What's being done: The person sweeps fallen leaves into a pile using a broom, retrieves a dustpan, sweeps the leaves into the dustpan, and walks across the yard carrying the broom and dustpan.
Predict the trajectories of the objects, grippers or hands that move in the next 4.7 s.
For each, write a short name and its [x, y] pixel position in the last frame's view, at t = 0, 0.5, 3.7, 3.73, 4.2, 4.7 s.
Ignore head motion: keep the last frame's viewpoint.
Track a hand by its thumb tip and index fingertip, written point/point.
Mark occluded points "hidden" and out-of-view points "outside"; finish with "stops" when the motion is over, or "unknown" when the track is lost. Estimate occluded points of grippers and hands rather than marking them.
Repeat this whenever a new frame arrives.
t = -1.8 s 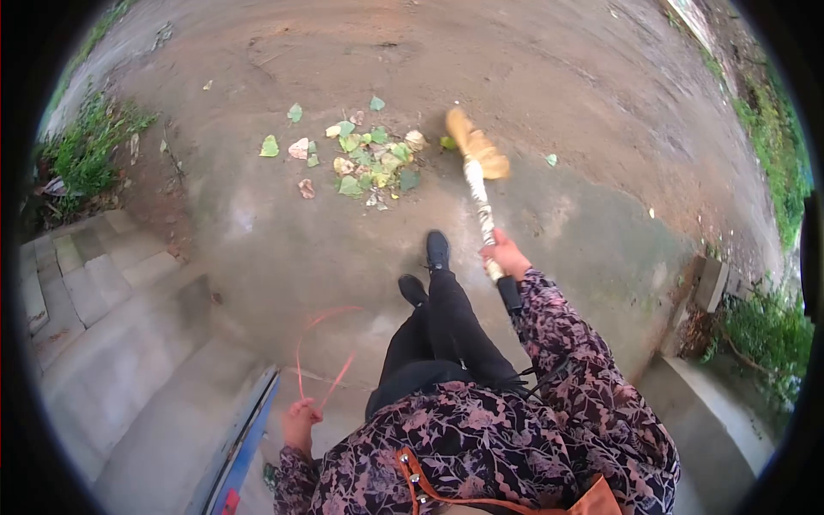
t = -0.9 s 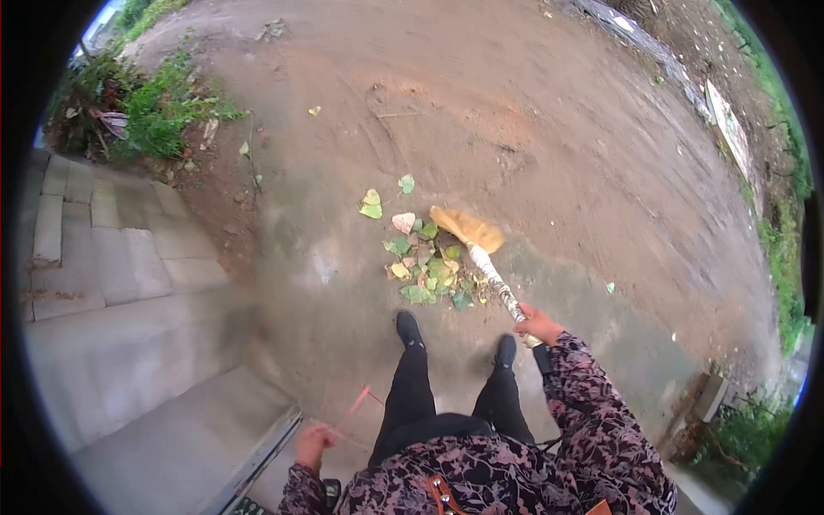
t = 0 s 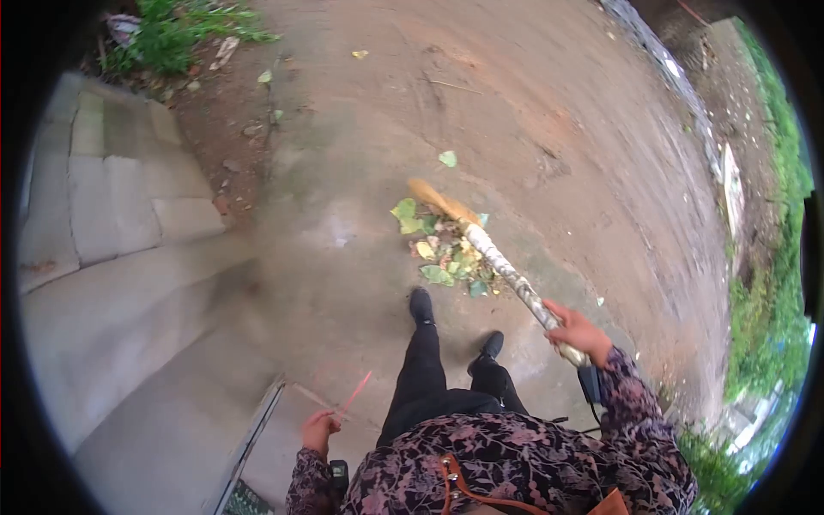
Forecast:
straw broom with white wrapped handle: [484, 245] [415, 228] outside outside outside outside
pile of green and yellow leaves: [445, 247] [469, 250] hidden hidden hidden hidden
thin red plastic strip: [357, 389] [358, 396] outside outside outside outside
left hand: [330, 418]/[333, 410] [330, 430]/[333, 421] outside outside outside outside
right hand: [548, 330]/[543, 299] [463, 282]/[455, 272] outside outside outside outside

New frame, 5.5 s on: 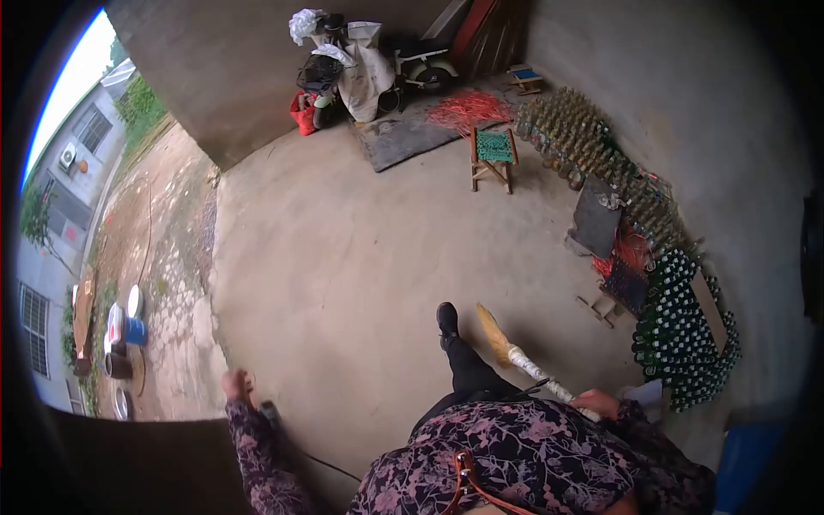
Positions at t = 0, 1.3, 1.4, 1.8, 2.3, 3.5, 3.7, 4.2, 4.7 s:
straw broom with white wrapped handle: [523, 362] [287, 105] [277, 101] [260, 108] [208, 139] [167, 157] [169, 159] [165, 163] [163, 170]
left hand: [243, 370]/[247, 371] [224, 211]/[227, 215] [224, 223]/[227, 226] [197, 195]/[200, 199] [159, 194]/[161, 196] [128, 201]/[129, 201] [133, 169]/[134, 169] [157, 147]/[158, 147] [188, 120]/[192, 119]
right hand: [571, 398]/[572, 402] [304, 104]/[306, 106] [290, 101]/[291, 103] [261, 114]/[263, 114] [211, 140]/[213, 141] [162, 157]/[163, 158] [163, 160]/[163, 161] [148, 173]/[148, 174] [143, 177]/[144, 177]

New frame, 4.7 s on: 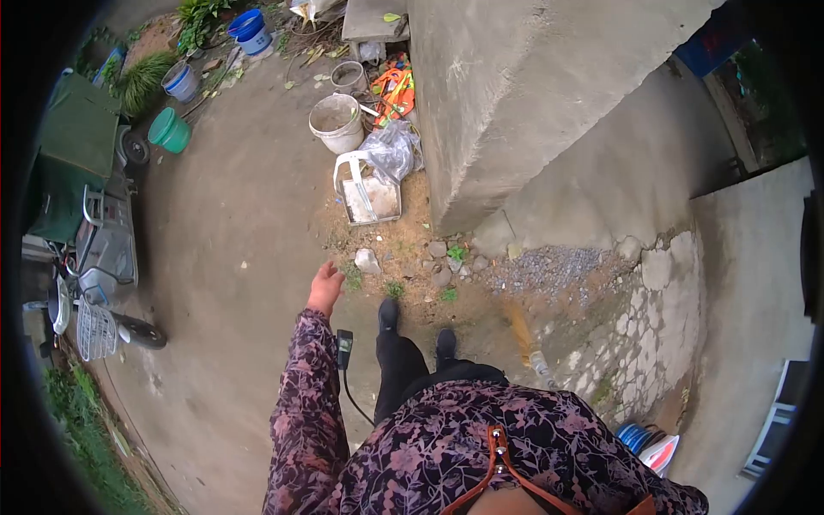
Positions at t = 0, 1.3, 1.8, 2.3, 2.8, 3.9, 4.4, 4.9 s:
straw broom with white wrapped handle: [536, 359] [630, 310] [690, 203] [709, 189] [725, 143] hidden hidden [740, 115]
dustpan with white loop handle: [369, 196] [335, 233] hidden hidden hidden hidden hidden hidden
left hand: [341, 270]/[331, 260] [388, 191]/[371, 183] [570, 162]/[555, 160] [676, 98]/[669, 97] [683, 84]/[679, 85] unknown
right hand: [575, 423]/[570, 424] [622, 374]/[617, 374] [697, 253]/[693, 254] [716, 213]/[713, 217] [731, 168]/[729, 170] unknown

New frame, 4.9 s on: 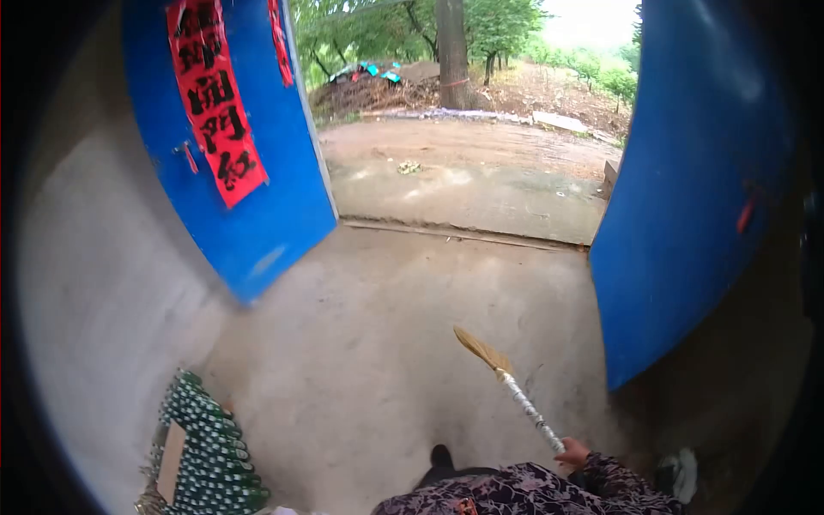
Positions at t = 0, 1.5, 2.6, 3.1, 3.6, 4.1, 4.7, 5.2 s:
straw broom with white wrapped handle: [511, 386] [432, 138] [409, 128] [407, 127] [426, 131] [404, 136] stops
dustpan with white loop handle: hidden [380, 143] [391, 133] stops
pile of green and yellow leaves: [409, 167] [409, 167] [408, 154] [403, 139] [401, 131] [394, 132] [391, 132] [390, 125]
left hand: [320, 504]/[313, 506] [366, 137]/[365, 141] [388, 132]/[387, 135] stops
right hand: [552, 446]/[554, 440] [440, 142]/[441, 143] [420, 129]/[420, 130] [425, 118]/[424, 122] [429, 128]/[433, 131] [418, 127]/[420, 132] [422, 123]/[421, 125] [425, 119]/[422, 124]

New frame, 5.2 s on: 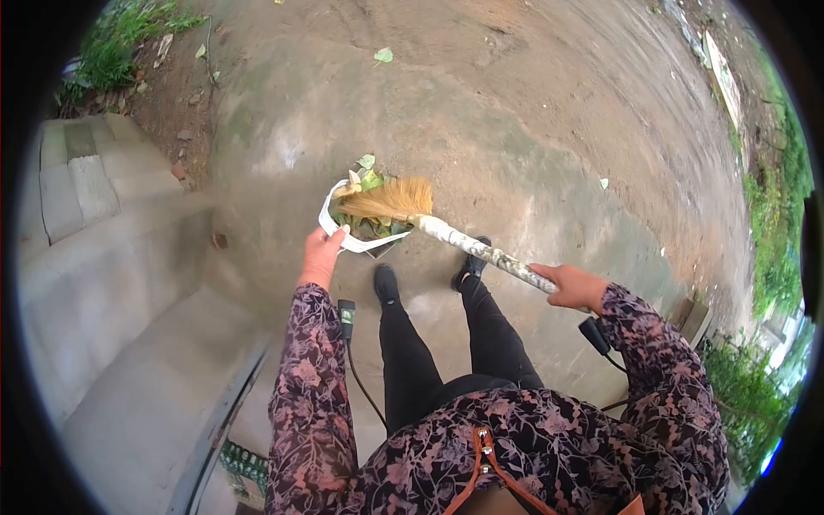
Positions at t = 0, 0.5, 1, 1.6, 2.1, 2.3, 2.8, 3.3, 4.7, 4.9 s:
straw broom with white wrapped handle: [440, 229] [566, 249] [435, 265] [477, 183] [434, 228] [456, 170] [387, 153] [475, 208] [433, 223] [508, 182]
dustpan with white loop handle: [367, 219] [391, 225] [378, 229] [370, 222] [359, 218] [357, 202] [334, 212] [356, 216] [355, 215] [376, 188]
pile of green and yellow leaves: [372, 206] [393, 204] [378, 206] [369, 201] [359, 212] [353, 204] [334, 214] [357, 217] [354, 224] [370, 190]
left hand: [345, 222]/[346, 224] [364, 229]/[361, 234] [360, 224]/[358, 227] [350, 226]/[348, 232] [338, 237]/[340, 241] [329, 241]/[332, 247] [310, 229]/[315, 235] [337, 234]/[337, 241] [336, 238]/[336, 242] [317, 227]/[320, 231]
right hand: [557, 295]/[537, 263] [574, 353]/[583, 326] [493, 366]/[493, 333] [517, 274]/[518, 245] [573, 296]/[549, 262] [610, 238]/[581, 204] [486, 183]/[465, 166] [585, 302]/[572, 268] [574, 301]/[549, 264] [643, 285]/[619, 245]

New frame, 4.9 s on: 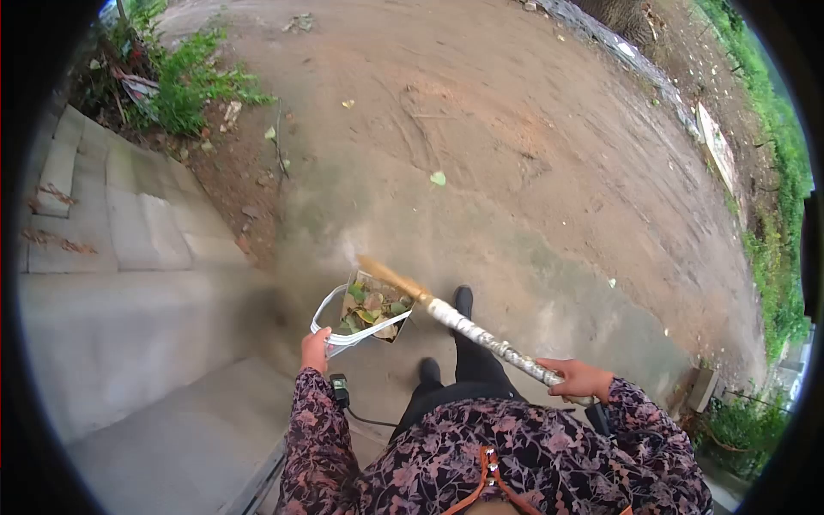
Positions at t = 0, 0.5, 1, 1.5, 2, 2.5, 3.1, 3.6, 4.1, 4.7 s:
straw broom with white wrapped handle: [448, 315] [520, 243] [579, 270] [571, 211] [512, 67] outside outside outside outside outside
dustpan with white loop handle: [371, 309] [361, 260] [365, 284] [374, 297] [313, 122] outside outside outside outside outside
pile of green and yellow leaves: [373, 306] [360, 260] [372, 297] [379, 307] [315, 136] [296, 0] outside outside outside outside
left hand: [328, 328]/[330, 331] [306, 305]/[310, 308] [321, 303]/[320, 304] [327, 300]/[328, 299] [261, 119]/[260, 119] outside/[241, 1] outside outside outside outside
right hand: [552, 389]/[538, 359] [562, 307]/[553, 297] [590, 317]/[585, 314] [599, 280]/[594, 272] [556, 133]/[547, 125] outside/[501, 4] outside outside outside outside

